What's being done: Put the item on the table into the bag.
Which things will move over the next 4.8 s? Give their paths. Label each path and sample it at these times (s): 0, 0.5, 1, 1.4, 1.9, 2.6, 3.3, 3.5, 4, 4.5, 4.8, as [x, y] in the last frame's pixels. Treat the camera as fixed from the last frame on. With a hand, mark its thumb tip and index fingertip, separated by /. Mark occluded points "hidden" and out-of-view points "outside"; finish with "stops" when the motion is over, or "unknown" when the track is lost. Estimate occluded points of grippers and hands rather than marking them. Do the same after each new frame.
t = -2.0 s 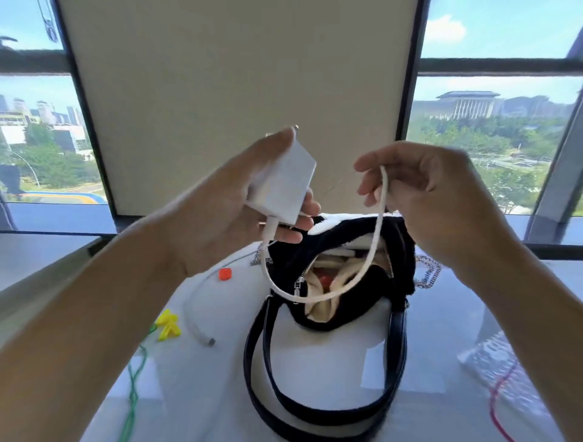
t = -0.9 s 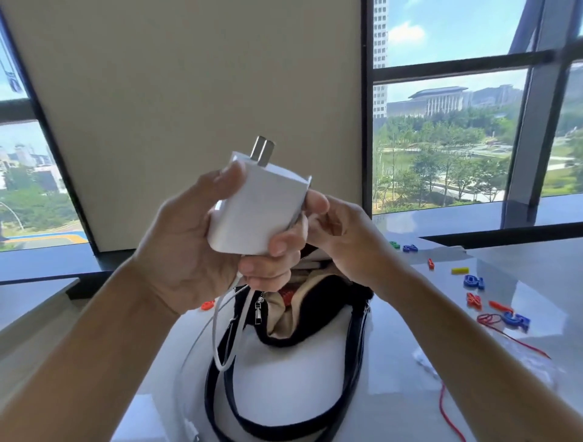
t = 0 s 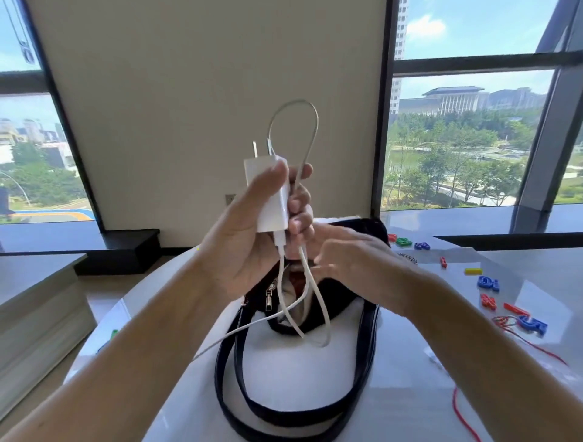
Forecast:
white charger with cable: [269, 194] [187, 164] [284, 250] [303, 258] [307, 238] [416, 193] [305, 232] [307, 234] [308, 248] [308, 264] [308, 274]
black furry bag with white rabbit: [319, 278] [319, 278] [319, 278] [319, 278] [319, 278] [315, 271] [301, 251] [293, 247] [290, 243] [292, 245] [304, 254]
left hand: [295, 173]/[315, 179] [180, 128]/[232, 136] [312, 241]/[317, 248] [334, 244]/[342, 249] [293, 197]/[328, 230] [287, 278]/[278, 253] [274, 247]/[279, 223] [260, 243]/[269, 216] [265, 241]/[286, 221] [261, 243]/[265, 213] [267, 264]/[263, 248]
right hand: [312, 253]/[287, 240] [332, 281]/[338, 293] [333, 221]/[316, 236] [321, 227]/[314, 248] [287, 262]/[278, 237] [372, 207]/[379, 175] [290, 250]/[286, 238] [317, 238]/[305, 225] [320, 232]/[321, 226] [313, 244]/[307, 233] [306, 299]/[316, 288]

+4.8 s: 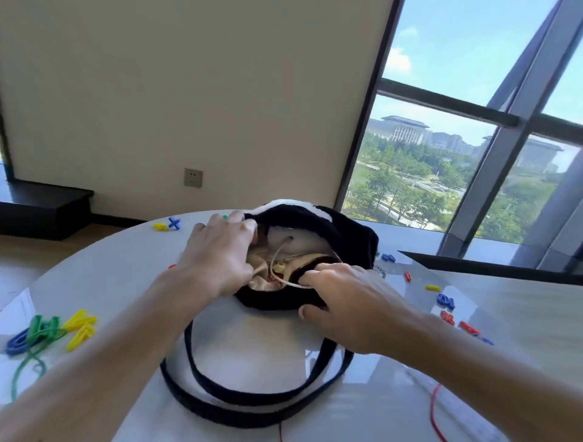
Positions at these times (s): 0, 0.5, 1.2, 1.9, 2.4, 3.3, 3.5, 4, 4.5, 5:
black furry bag with white rabbit: [305, 253] [321, 272] [321, 272] [321, 272] [321, 272] [305, 246] [305, 242] [307, 249] [297, 249] [297, 249]
clear bubble wrap sheet: [455, 406] [455, 406] [442, 378] [424, 323] [401, 221] [281, 228] hidden hidden hidden hidden
left hand: [254, 257]/[251, 239] [290, 281]/[301, 271] [364, 389]/[363, 366] [382, 282]/[388, 294] [315, 181]/[321, 187] [249, 239]/[260, 221] [257, 235]/[268, 214] [254, 249]/[262, 227] [285, 257]/[284, 256] [302, 423]/[294, 422]
right hand: [300, 303]/[307, 291] [441, 316]/[431, 297] [458, 376]/[472, 371] [468, 361]/[468, 358] [413, 200]/[416, 190] [294, 224]/[303, 217] [274, 225]/[264, 214] [262, 236]/[264, 237] [313, 287]/[303, 270] [366, 357]/[358, 351]

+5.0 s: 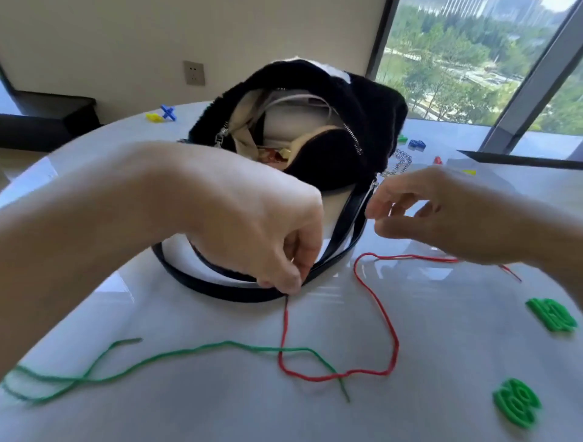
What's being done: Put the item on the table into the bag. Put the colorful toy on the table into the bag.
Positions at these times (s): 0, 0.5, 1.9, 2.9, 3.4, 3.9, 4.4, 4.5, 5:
red shoelace: [387, 324] [387, 324] hidden hidden outside [76, 14] outside outside outside
green shoelace: [173, 354] [173, 354] [173, 354] [173, 354] [133, 299] outside outside hidden outside
left hand: [299, 283]/[291, 282] [247, 324]/[251, 296] unknown
right hand: [375, 225]/[367, 222] [323, 406]/[342, 300] unknown

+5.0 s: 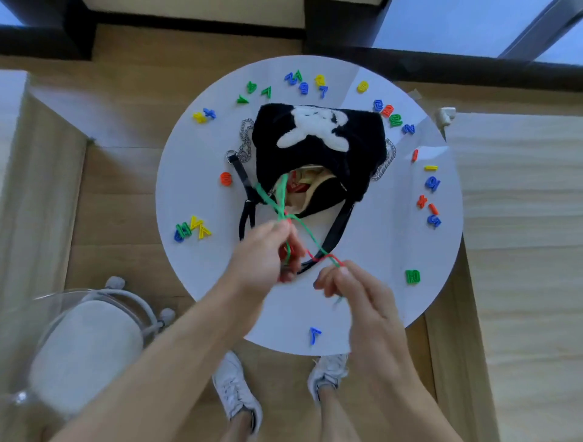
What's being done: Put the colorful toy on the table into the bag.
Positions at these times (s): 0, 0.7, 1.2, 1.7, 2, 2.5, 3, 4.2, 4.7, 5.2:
red shoelace: [305, 248] [320, 217] [312, 204] [306, 192] [303, 186] stops
green shoelace: [287, 214] [312, 198] [322, 180] [321, 186] stops
bunch of yellow, green and blue plastic numbers: [191, 230] [191, 230] [191, 230] [191, 230] [191, 230] [191, 230] [197, 226] [190, 219] [181, 211] [196, 240]
orange plastic number 6: [226, 180] [226, 180] [226, 180] [226, 180] [226, 180] [226, 180] [226, 180] [226, 180] [226, 180] [221, 202]
left hand: [286, 225]/[298, 249] [307, 196]/[314, 208] [319, 177]/[313, 190] [313, 189]/[314, 190] [269, 228]/[275, 227] [197, 238]/[187, 214] [191, 231]/[195, 218] [182, 221]/[201, 217] [180, 195]/[192, 199] [195, 222]/[210, 227]
right hand: [336, 269]/[321, 299] [350, 193]/[324, 182] [349, 213]/[349, 205] [342, 225]/[337, 208] [316, 269]/[311, 248] [216, 248]/[212, 220] [200, 230]/[203, 221] [194, 218]/[193, 215] [185, 194]/[182, 183] [219, 201]/[217, 191]

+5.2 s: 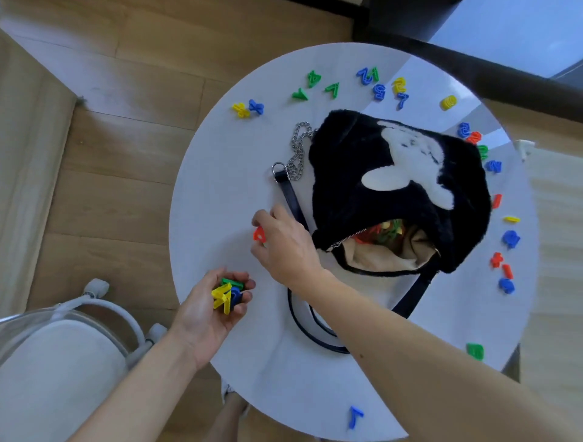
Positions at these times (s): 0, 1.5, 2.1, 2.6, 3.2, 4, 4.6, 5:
bunch of yellow, green and blue plastic numbers: [228, 295] [406, 366] hidden hidden [478, 350] [384, 245] hidden hidden
orange plastic number 6: [260, 235] [392, 368] [434, 372] [470, 375] [449, 330] [369, 235] hidden hidden
blue plastic number 7: [354, 416] [436, 394] [479, 363] [519, 369] [482, 328] hidden hidden hidden
green plastic number 8: hidden [494, 419] [555, 409] outside outside hidden hidden hidden
green plastic number 10: [475, 351] [475, 351] [476, 354] [513, 359] [474, 313] [379, 228] hidden hidden
left hand: [228, 267]/[248, 278] [419, 364]/[407, 370] [416, 385]/[424, 384] [480, 357]/[497, 375] [459, 290]/[501, 322] [375, 221]/[376, 217] [485, 238]/[468, 224] [513, 262]/[510, 245]
right hand: [260, 237]/[258, 221] [436, 405]/[435, 384] [479, 366]/[476, 350] [513, 373]/[509, 350] [475, 344]/[473, 318] [471, 263]/[470, 251] [525, 283]/[533, 261] [502, 283]/[508, 270]

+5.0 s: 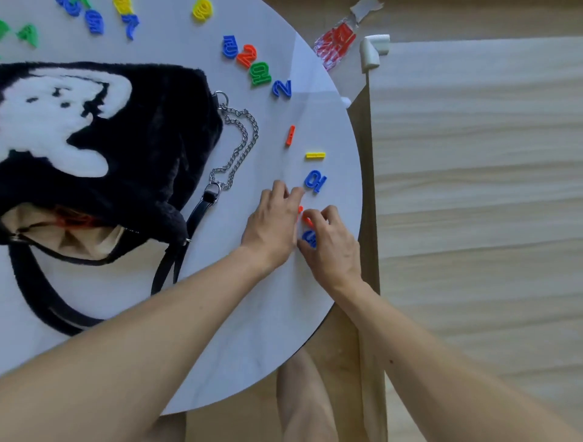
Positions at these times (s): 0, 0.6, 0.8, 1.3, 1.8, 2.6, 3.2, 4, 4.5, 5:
blue plastic number 5: [310, 239] [314, 205] [300, 208] [269, 214] hidden hidden [248, 188] [249, 189] [240, 180] [230, 171]
orange plastic minus bar: [308, 221] [308, 197] [297, 206] [268, 205] hidden hidden hidden hidden hidden [231, 153]
orange plastic cross symbol: [300, 211] [296, 216] [293, 209] [273, 198] [278, 177] [264, 169] [253, 162] [254, 162] [249, 165] [234, 145]
blue plastic number 10: [315, 181] [315, 181] [315, 181] [314, 175] [261, 179] [253, 169] hidden hidden hidden [226, 161]
yellow plastic minus bar: [315, 156] [315, 156] [315, 156] [309, 165] [258, 170] [250, 166] [245, 163] [247, 163] [243, 167] hidden
orange plastic division bar: [290, 136] [290, 136] [290, 136] [290, 136] [290, 136] [249, 154] [251, 171] [252, 171] [247, 175] [232, 154]
blue plastic number 2: [281, 89] [281, 89] [281, 89] [281, 89] [281, 89] [281, 89] [264, 58] [240, 46] [243, 42] [221, 41]
green plastic number 10: [260, 74] [260, 74] [260, 74] [260, 74] [260, 74] [260, 74] [260, 74] [247, 55] [251, 54] [230, 55]
orange plastic number 2: [247, 56] [247, 56] [247, 56] [247, 56] [247, 56] [247, 56] [247, 56] [247, 64] [249, 62] [221, 63]
left hand: [295, 212]/[298, 191] [298, 201]/[322, 204] [286, 179]/[322, 193] [266, 186]/[284, 190] [260, 151]/[286, 160] [246, 124]/[267, 132] [241, 136]/[251, 149] [245, 134]/[254, 147] [237, 138]/[248, 153] [210, 118]/[234, 129]
right hand: [300, 238]/[308, 220] [302, 201]/[304, 196] [290, 205]/[292, 201] [311, 180]/[306, 160] [253, 185]/[253, 170] [248, 135]/[245, 133] [254, 61]/[262, 44] [237, 59]/[248, 52] [247, 59]/[250, 48] [215, 63]/[228, 49]

